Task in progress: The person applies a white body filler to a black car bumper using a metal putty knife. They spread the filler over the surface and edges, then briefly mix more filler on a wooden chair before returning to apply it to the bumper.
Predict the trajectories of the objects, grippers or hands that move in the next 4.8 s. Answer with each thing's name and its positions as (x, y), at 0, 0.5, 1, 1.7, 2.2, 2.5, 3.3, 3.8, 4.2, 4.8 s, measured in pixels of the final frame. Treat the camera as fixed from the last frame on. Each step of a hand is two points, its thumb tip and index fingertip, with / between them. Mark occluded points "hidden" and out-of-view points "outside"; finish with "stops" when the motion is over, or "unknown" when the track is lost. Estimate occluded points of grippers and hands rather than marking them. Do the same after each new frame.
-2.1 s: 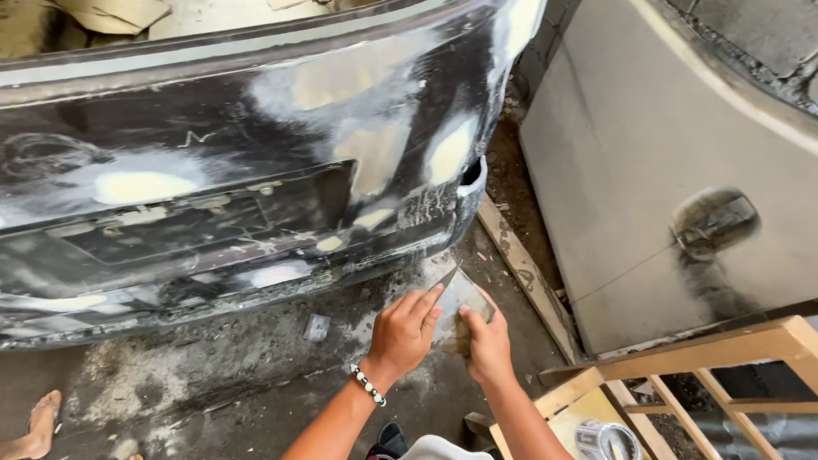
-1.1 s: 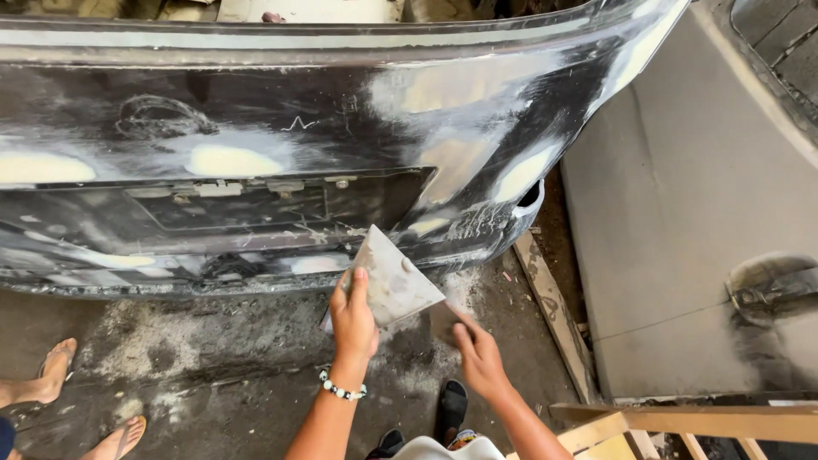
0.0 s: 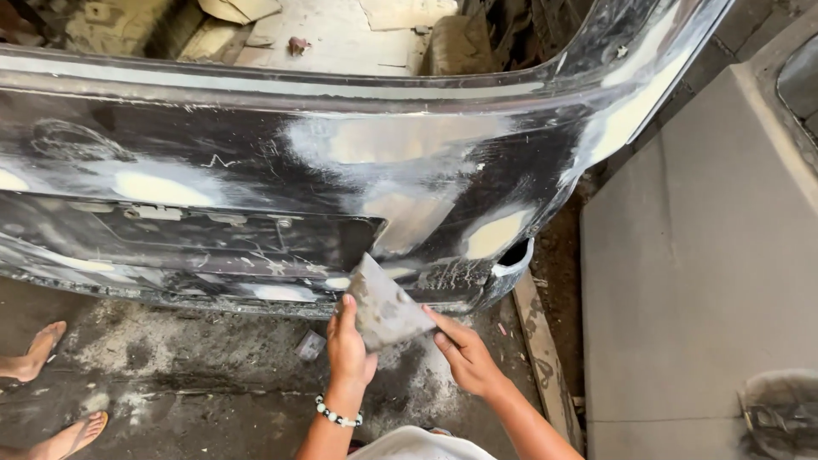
metal putty knife blade: (383, 307) (421, 287) (367, 319) (427, 290) (453, 291) (455, 288) (465, 291) (456, 300) (448, 302) (465, 311)
metal putty knife blade: (432, 322) (450, 318) (374, 292) (490, 313) (469, 299) (469, 308) (536, 233) (524, 246) (500, 276) (488, 309)
left hand: (345, 297)/(361, 289) (413, 305)/(416, 281) (336, 293)/(357, 286) (405, 294)/(418, 290) (441, 304)/(449, 291) (445, 302)/(447, 286) (455, 299)/(452, 279) (449, 318)/(440, 290) (440, 314)/(437, 293) (456, 331)/(465, 309)
right hand: (435, 339)/(424, 310) (459, 322)/(459, 308) (402, 339)/(393, 308) (496, 331)/(500, 308) (489, 326)/(477, 292) (487, 327)/(473, 294) (525, 257)/(521, 235) (508, 267)/(507, 245) (497, 293)/(493, 274) (492, 315)/(495, 295)

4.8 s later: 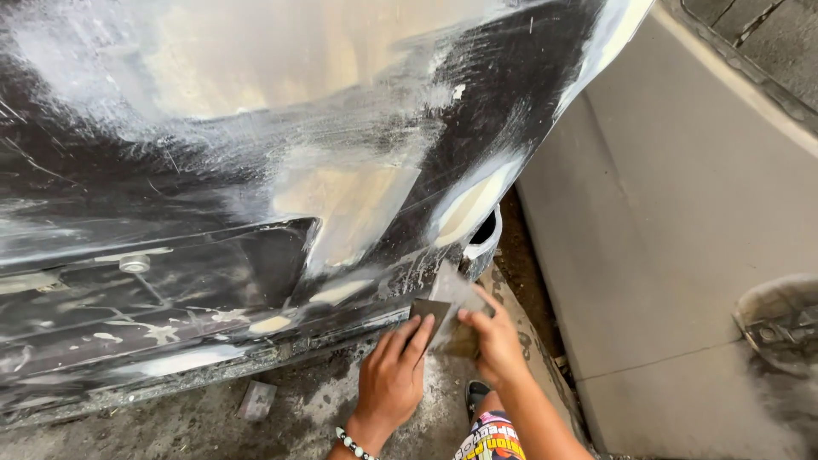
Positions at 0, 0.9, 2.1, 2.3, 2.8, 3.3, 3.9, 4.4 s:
metal putty knife blade: (427, 319) (408, 324) (397, 325) (400, 321) (406, 322) (413, 313) (410, 322) (405, 327)
metal putty knife blade: (455, 307) (477, 198) (448, 271) (468, 290) (531, 197) (514, 180) (481, 240) (475, 298)
left hand: (422, 350)/(426, 317) (391, 332)/(388, 307) (382, 332)/(382, 315) (382, 327)/(384, 308) (384, 327)/(390, 312) (394, 317)/(398, 298) (392, 324)/(392, 306) (384, 329)/(388, 313)
right hand: (463, 314)/(459, 285) (465, 226)/(459, 199) (457, 296)/(441, 274) (479, 309)/(477, 280) (528, 230)/(524, 199) (493, 201)/(494, 183) (456, 258)/(455, 246) (481, 317)/(485, 289)

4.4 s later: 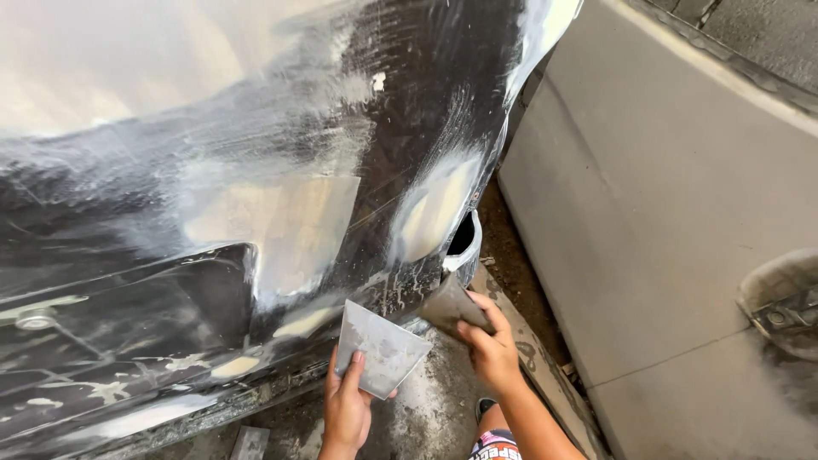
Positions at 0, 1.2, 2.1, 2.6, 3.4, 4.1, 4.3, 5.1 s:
metal putty knife blade: (380, 349) (388, 348) (382, 350) (381, 343) (387, 345) (391, 356) (411, 341) (520, 234)
metal putty knife blade: (452, 308) (460, 241) (470, 181) (454, 245) (474, 318) (550, 350) (535, 356) outside
left hand: (356, 354)/(361, 337) (366, 350)/(372, 335) (358, 353)/(367, 339) (359, 349)/(364, 330) (360, 351)/(366, 333) (350, 359)/(355, 317) (346, 351)/(342, 306) (522, 257)/(493, 228)
right hand: (462, 328)/(462, 297) (443, 262)/(441, 246) (470, 231)/(449, 189) (442, 273)/(427, 254) (501, 340)/(498, 304) (586, 394)/(566, 341) (528, 378)/(496, 346) (719, 1)/outside

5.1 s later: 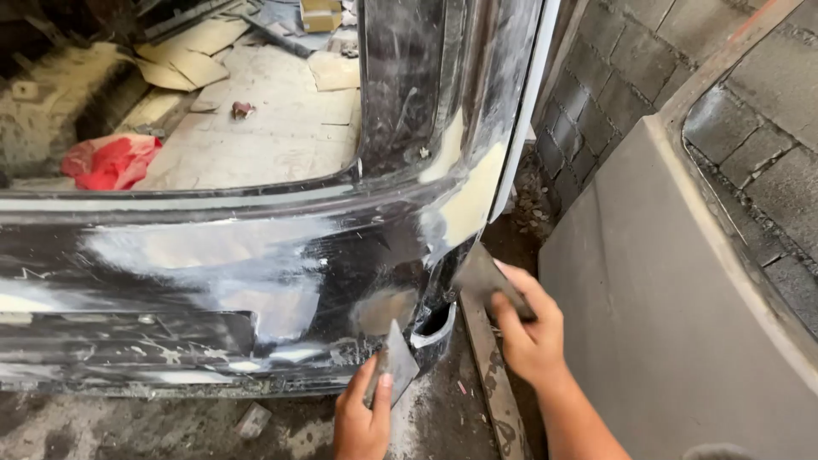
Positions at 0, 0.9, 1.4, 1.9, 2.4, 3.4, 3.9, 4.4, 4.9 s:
metal putty knife blade: (395, 364) (371, 338) (374, 335) (375, 336) (370, 334) (364, 327) (368, 310) (370, 275) (377, 249)
metal putty knife blade: (483, 280) (512, 197) (507, 188) (519, 211) (507, 213) (482, 216) (436, 235) (471, 249) (484, 230)
left hand: (386, 379)/(384, 354) (352, 338)/(358, 321) (354, 335)/(360, 318) (351, 330)/(358, 312) (349, 332)/(357, 312) (343, 323)/(352, 304) (353, 318)/(348, 280) (352, 286)/(351, 253) (361, 261)/(363, 224)
right hand: (497, 297)/(496, 268) (520, 209)/(526, 182) (513, 220)/(505, 188) (528, 224)/(533, 197) (514, 225)/(518, 200) (478, 239)/(487, 200) (431, 263)/(446, 220) (469, 274)/(476, 234) (488, 253)/(491, 214)

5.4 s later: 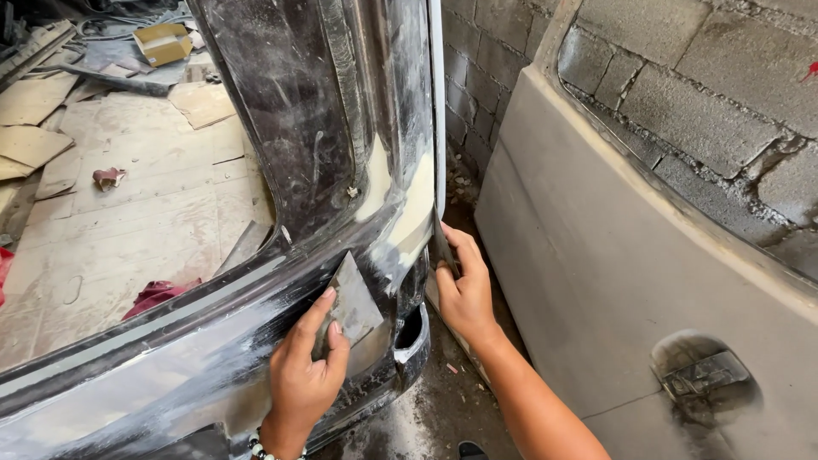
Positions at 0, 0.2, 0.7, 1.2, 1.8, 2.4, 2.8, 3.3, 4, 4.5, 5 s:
metal putty knife blade: (350, 304) (345, 309) (330, 324) (340, 331) (355, 324) (359, 320) (353, 329) (346, 339) (342, 351) (327, 355) (329, 348)
metal putty knife blade: (442, 248) (434, 252) (410, 273) (423, 289) (452, 248) (427, 271) (416, 292) (453, 257) (442, 270) (438, 263) (421, 287)
left hand: (338, 326)/(326, 290) (331, 330)/(319, 295) (315, 348)/(302, 311) (322, 356)/(305, 320) (340, 344)/(324, 309) (344, 340)/(333, 304) (335, 348)/(319, 313) (330, 361)/(310, 326) (324, 373)/(303, 338) (312, 376)/(292, 341) (311, 371)/(289, 336)
right hand: (445, 265)/(439, 226) (434, 269)/(435, 229) (411, 295)/(413, 252) (432, 322)/(418, 283) (461, 264)/(451, 228) (423, 290)/(427, 251) (429, 320)/(421, 277) (457, 269)/(447, 235) (446, 290)/(437, 254) (443, 281)/(436, 245) (419, 312)/(414, 272)

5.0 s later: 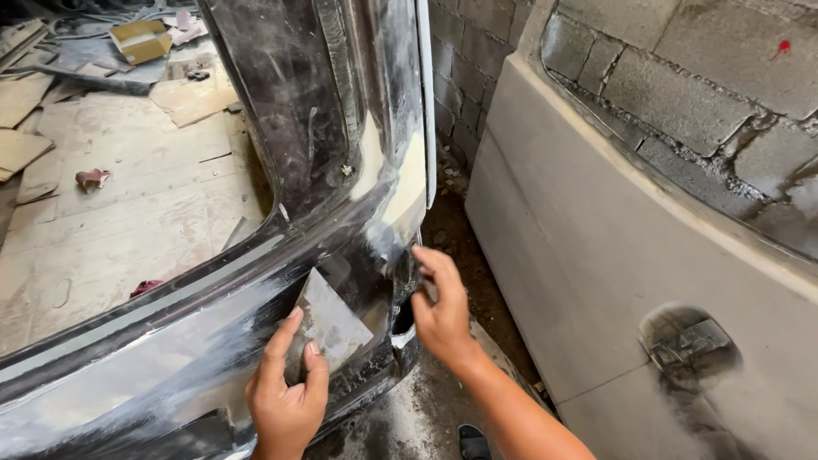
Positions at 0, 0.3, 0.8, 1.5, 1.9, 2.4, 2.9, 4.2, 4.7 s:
metal putty knife blade: (331, 323) (340, 326) (336, 334) (372, 331) (390, 323) (368, 318) (358, 311) (355, 306) (355, 302)
metal putty knife blade: (419, 266) (445, 248) (408, 310) (427, 358) (461, 231) (449, 203) (417, 220) (447, 218) (414, 261)
left hand: (314, 345)/(292, 311) (323, 347)/(302, 312) (312, 349)/(291, 314) (368, 362)/(348, 340) (389, 353)/(375, 322) (361, 341)/(346, 311) (350, 335)/(334, 305) (345, 329)/(325, 298) (345, 327)/(325, 296)
right hand: (418, 290)/(412, 251) (451, 262)/(440, 229) (428, 327)/(411, 295) (448, 371)/(435, 334) (476, 247)/(464, 209) (463, 222)/(450, 185) (421, 256)/(418, 208) (457, 239)/(447, 198) (415, 288)/(411, 240)

